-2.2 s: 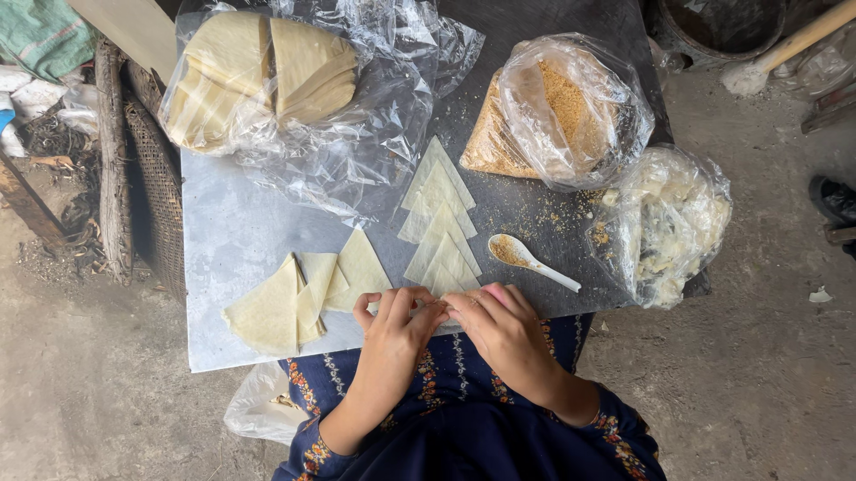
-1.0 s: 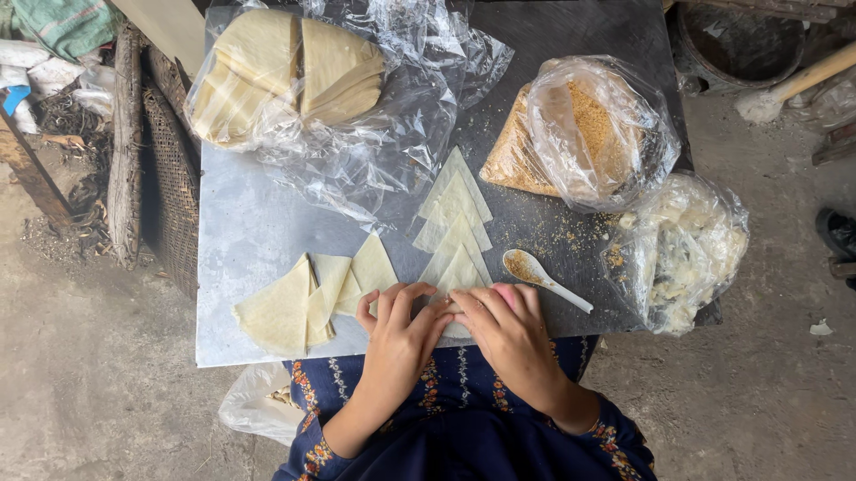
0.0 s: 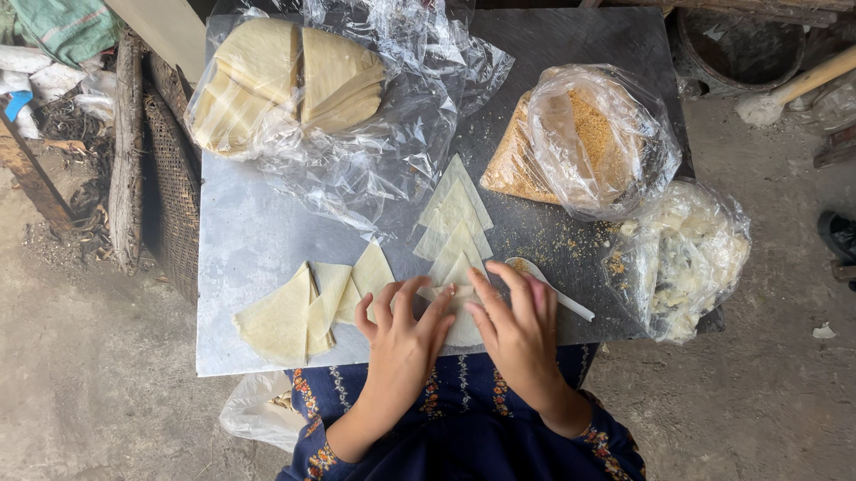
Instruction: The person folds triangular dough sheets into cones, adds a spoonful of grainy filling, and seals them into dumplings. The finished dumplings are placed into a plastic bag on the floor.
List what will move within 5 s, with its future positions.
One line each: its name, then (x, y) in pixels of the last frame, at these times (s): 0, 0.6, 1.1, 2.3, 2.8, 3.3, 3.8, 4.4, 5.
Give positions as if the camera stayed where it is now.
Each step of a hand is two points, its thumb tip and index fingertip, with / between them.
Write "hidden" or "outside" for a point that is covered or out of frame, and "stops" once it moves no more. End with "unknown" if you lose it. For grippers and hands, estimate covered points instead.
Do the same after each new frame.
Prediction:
white soup spoon: (551, 290) (538, 293) (637, 217) (634, 184) (491, 320) (485, 309) (497, 306) (560, 275) (560, 275)
triangular dough sheet: (457, 286) (454, 273) (289, 387) hidden hidden hidden hidden hidden hidden
triangular dough sheet: (461, 325) (461, 325) (461, 325) (461, 325) (461, 325) (469, 301) (471, 302) (471, 300) (466, 292)
left hand: (450, 318)/(449, 285) (442, 281)/(438, 267) (267, 401)/(264, 378) (294, 412)/(298, 397) (433, 336)/(425, 313) (441, 330)/(433, 314) (451, 336)/(443, 307) (447, 342)/(457, 321) (456, 323)/(453, 310)
right hand: (467, 303)/(473, 271) (556, 310)/(565, 291) (665, 242)/(667, 227) (701, 198)/(679, 186) (537, 316)/(523, 303) (526, 323)/(512, 311) (535, 318)/(526, 306) (498, 336)/(502, 319) (466, 333)/(470, 311)

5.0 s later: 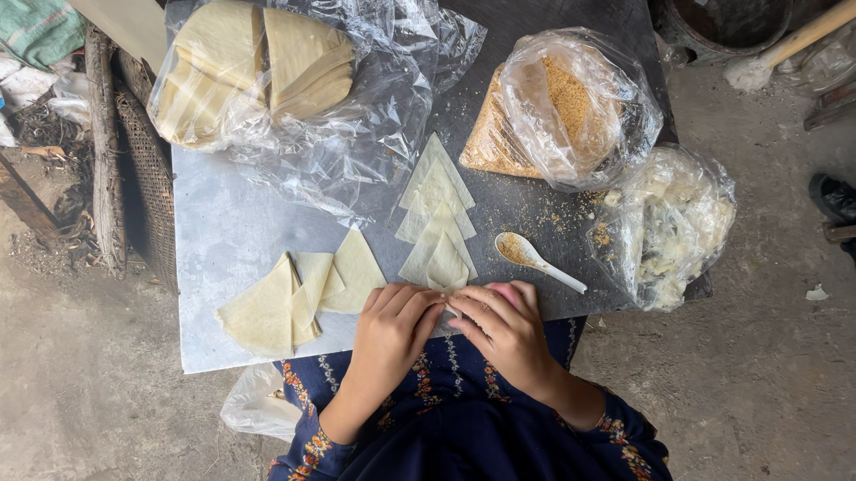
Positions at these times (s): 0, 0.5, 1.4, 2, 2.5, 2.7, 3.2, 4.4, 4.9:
white soup spoon: (534, 259) (534, 259) (534, 259) (534, 259) (534, 259) (534, 259) (534, 259) (479, 283) (438, 282)
triangular dough sheet: (447, 278) (445, 273) (443, 263) (442, 258) (443, 254) (443, 250) (446, 237) (446, 230) (244, 457)
left hand: (441, 310)/(438, 297) (440, 310)/(440, 291) (438, 293)/(438, 276) (438, 281)/(435, 263) (437, 274)/(436, 250) (436, 272)/(435, 249) (443, 267)/(437, 229) (436, 241)/(426, 225) (249, 461)/(245, 461)
right hand: (453, 319)/(456, 297) (453, 297)/(453, 281) (447, 290)/(449, 271) (452, 276)/(448, 255) (452, 272)/(451, 245) (453, 265)/(447, 242) (463, 255)/(463, 223) (495, 278)/(492, 265) (497, 273)/(494, 264)

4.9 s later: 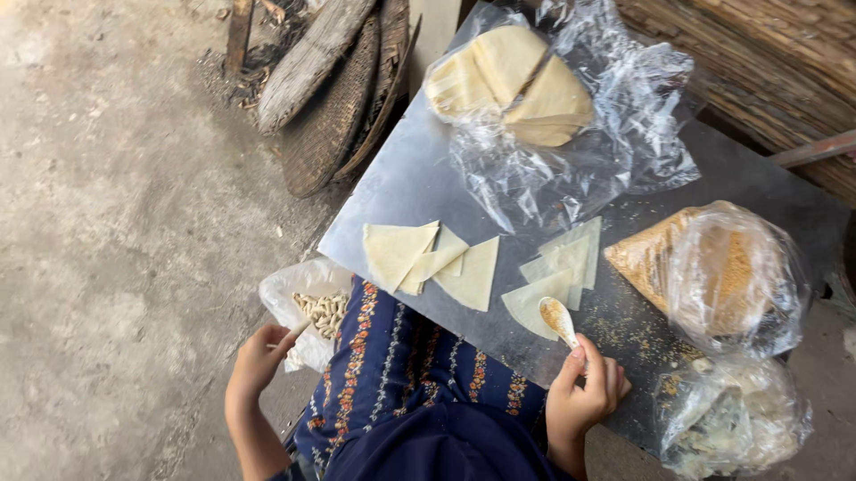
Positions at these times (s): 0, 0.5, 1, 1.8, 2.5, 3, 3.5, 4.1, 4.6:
white soup spoon: (562, 325) (574, 320) (686, 348) (775, 310) (713, 367) (640, 371) (628, 366) (824, 355) hidden
triangular dough sheet: (538, 305) (538, 305) (538, 305) (538, 305) (538, 305) (538, 305) (557, 310) stops
left hand: (293, 336)/(287, 333) (336, 317)/(320, 326) (347, 304)/(329, 316) (528, 332)/(542, 324) (537, 322)/(539, 317) (546, 345)/(551, 336) (540, 347)/(549, 337) (545, 342)/(561, 325) (544, 344)/(557, 336)
right hand: (578, 345)/(580, 336) (597, 346)/(597, 339) (681, 371)/(684, 360) (730, 301)/(723, 295) (687, 355)/(684, 344) (601, 356)/(608, 346) (594, 359)/(601, 351) (776, 355)/(784, 349) (579, 358)/(596, 352)

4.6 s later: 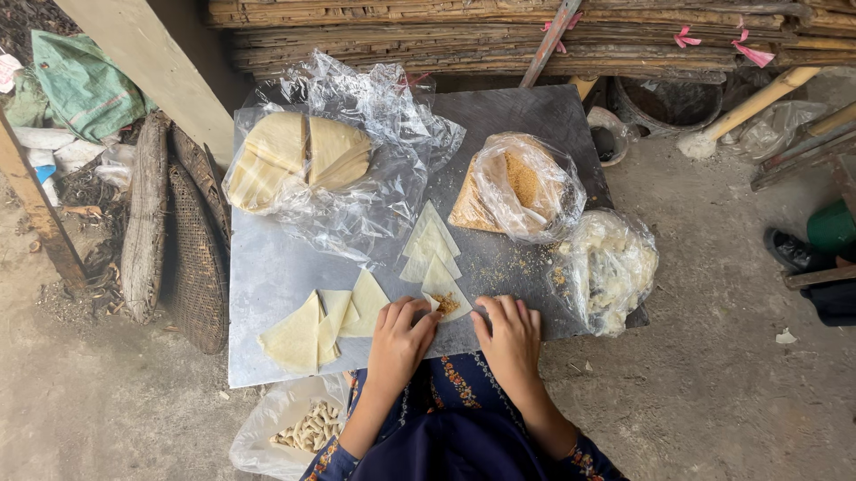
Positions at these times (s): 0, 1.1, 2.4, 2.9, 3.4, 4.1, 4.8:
triangular dough sheet: (444, 293) (437, 287) (435, 277) (435, 276) (434, 269) stops
left hand: (434, 324)/(437, 312) (435, 307)/(433, 301) (435, 294)/(432, 289) (429, 296)/(433, 280) (430, 294)/(432, 276) (428, 287)/(431, 270) (428, 286)/(428, 265)
right hand: (474, 314)/(482, 301) (445, 310)/(445, 299) (445, 293)/(441, 282) (443, 297)/(443, 277) (442, 289)/(440, 278) (441, 284)/(438, 272) (440, 281)/(439, 263)

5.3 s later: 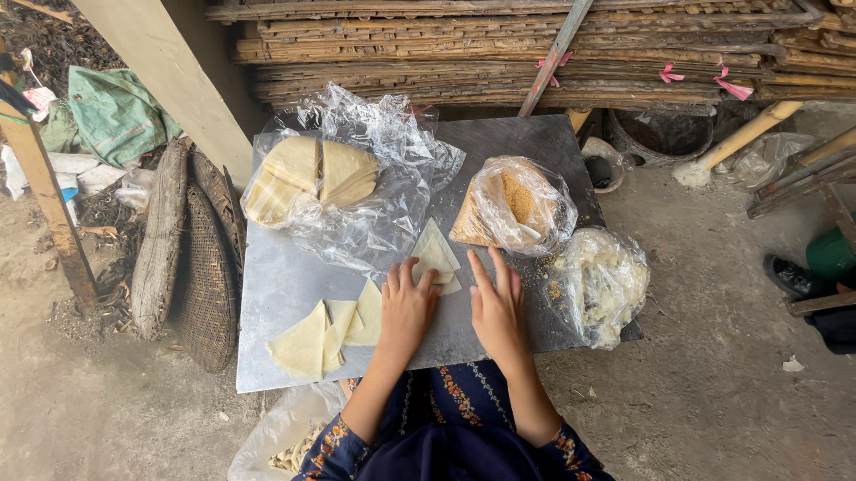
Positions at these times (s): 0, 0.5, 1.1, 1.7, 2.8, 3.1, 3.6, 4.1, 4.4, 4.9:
white soup spoon: hidden hidden hidden hidden hidden (528, 228) (528, 229) (543, 214) (478, 267) (442, 276)
triangular dough sheet: (439, 278) (413, 306) (416, 321) (280, 472) hidden hidden hidden hidden hidden hidden
left hand: (436, 291)/(432, 270) (413, 315)/(410, 301) (408, 333)/(408, 317) (287, 472)/(280, 469) (416, 327)/(409, 313) (428, 294)/(416, 283) (433, 287)/(435, 278) (421, 288)/(420, 284) stops
right hand: (472, 289)/(472, 254) (495, 291)/(494, 269) (437, 346)/(400, 319) (463, 330)/(456, 313) (527, 240)/(531, 228) (540, 228)/(534, 221) (549, 234)/(536, 232) (579, 237)/(569, 229) (517, 284)/(502, 277) (479, 303)/(467, 287)

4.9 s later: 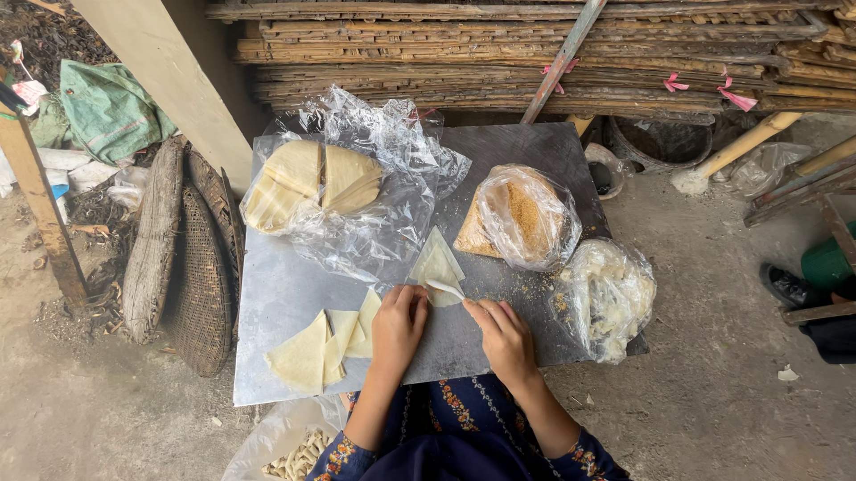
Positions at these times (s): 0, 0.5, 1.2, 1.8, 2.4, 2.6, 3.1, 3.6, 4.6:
white soup spoon: (447, 287) (543, 230) (535, 230) stops
triangular dough sheet: (440, 286) (440, 285) (441, 281) (440, 281) (441, 302) (440, 303) (438, 301) (437, 298) (434, 295)
left hand: (423, 300)/(421, 295) (427, 306)/(430, 290) (429, 310)/(435, 297) (432, 299)/(433, 294) (432, 316)/(433, 311) (432, 316)/(433, 307) (430, 317)/(431, 306) (427, 313)/(430, 304) (426, 312)/(429, 297)
right hand: (484, 315)/(472, 299) (560, 256)/(562, 241) (452, 303)/(454, 292) (440, 314)/(442, 290) (444, 318)/(446, 314) (442, 318)/(446, 312) (441, 317)/(439, 307) (439, 315)/(436, 304) (437, 310)/(436, 296)

